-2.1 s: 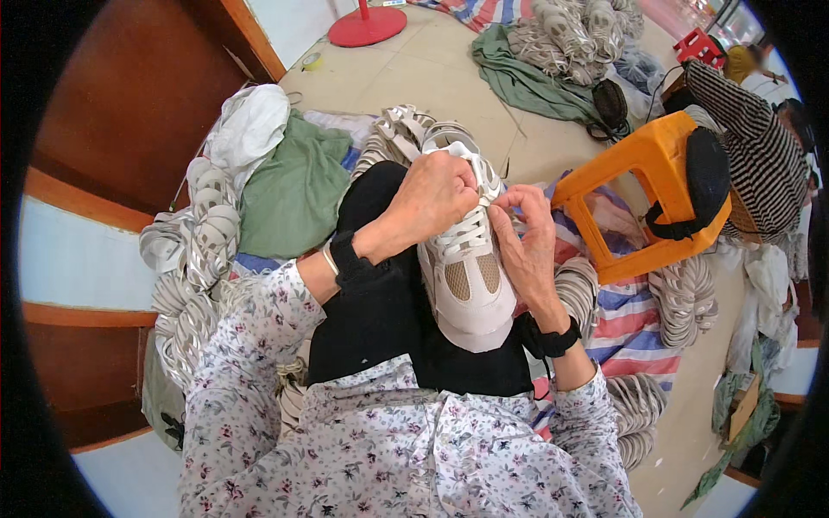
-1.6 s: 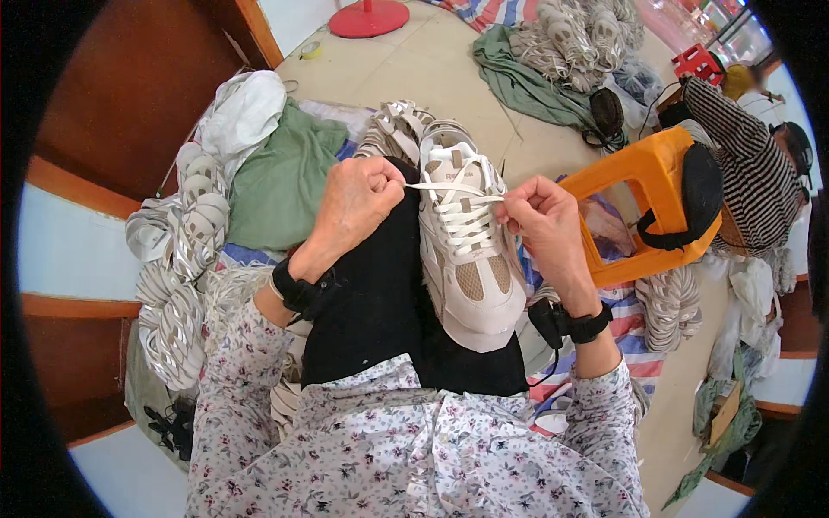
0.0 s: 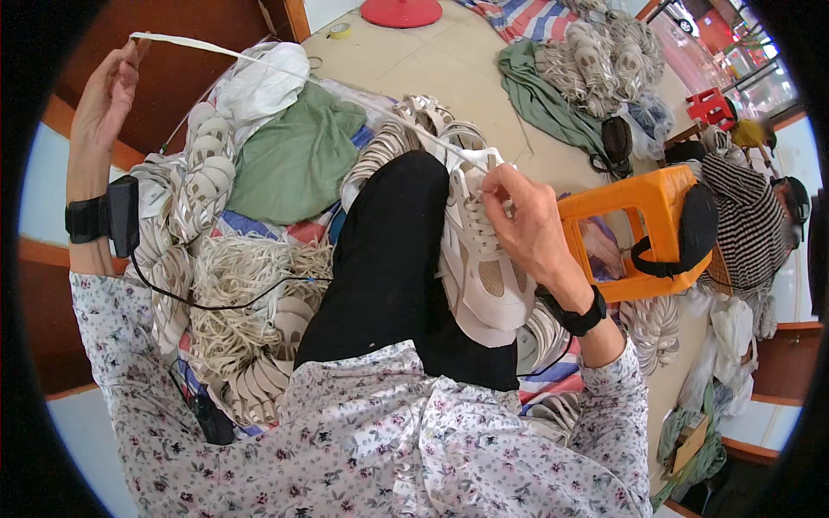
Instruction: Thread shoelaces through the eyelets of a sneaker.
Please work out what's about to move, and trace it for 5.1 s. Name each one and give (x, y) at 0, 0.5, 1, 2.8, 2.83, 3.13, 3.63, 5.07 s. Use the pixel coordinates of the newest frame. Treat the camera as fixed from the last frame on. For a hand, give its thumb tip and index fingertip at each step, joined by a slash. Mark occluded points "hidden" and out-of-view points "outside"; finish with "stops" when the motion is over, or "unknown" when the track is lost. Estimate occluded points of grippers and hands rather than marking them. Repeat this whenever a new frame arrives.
white flat shoelace: (412, 126) (482, 202) (494, 221) (491, 225) (491, 225) (490, 225) (490, 223) (488, 235)
right hand: (491, 199)/(490, 190) (685, 194)/(676, 175) (683, 292)/(681, 282) (534, 199)/(527, 194) (533, 198)/(527, 194) (535, 193)/(529, 194) (523, 191)/(521, 186) (475, 198)/(475, 191)

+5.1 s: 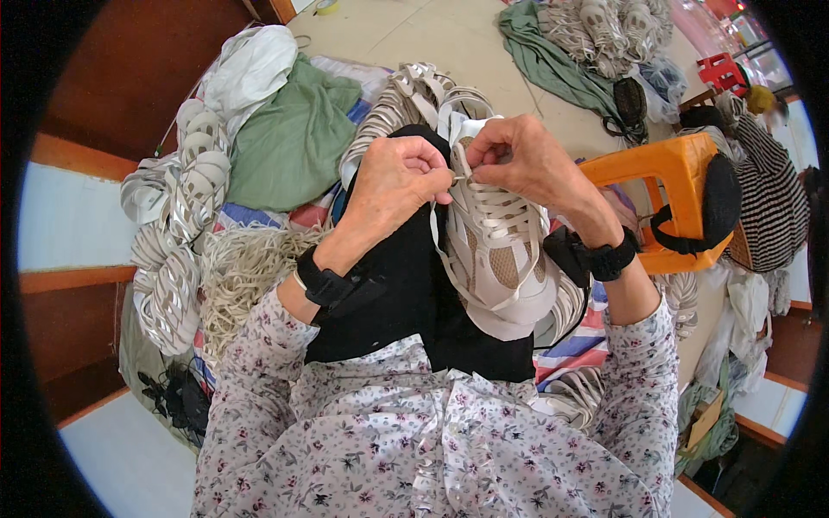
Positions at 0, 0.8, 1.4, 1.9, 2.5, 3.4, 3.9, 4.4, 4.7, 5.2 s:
white flat shoelace: (497, 215) (498, 215) (495, 211) (482, 220) (492, 218) (505, 203) (514, 208) (504, 193) (506, 191) (505, 205)
left hand: (448, 177)/(442, 179) (445, 174)/(440, 177) (450, 174)/(449, 176) (444, 183)/(446, 186) (437, 164)/(460, 152) (482, 164)/(477, 151) (503, 180)/(495, 178) (466, 168)/(465, 177) (467, 161)/(477, 166) (516, 158)/(514, 155)
right hand: (481, 174)/(480, 166) (481, 175)/(480, 166) (476, 178)/(473, 165) (477, 177)/(475, 176) (482, 172)/(478, 171) (588, 159)/(579, 140) (526, 157)/(528, 150) (578, 114)/(584, 113) (588, 110)/(594, 114) (547, 175)/(543, 178)

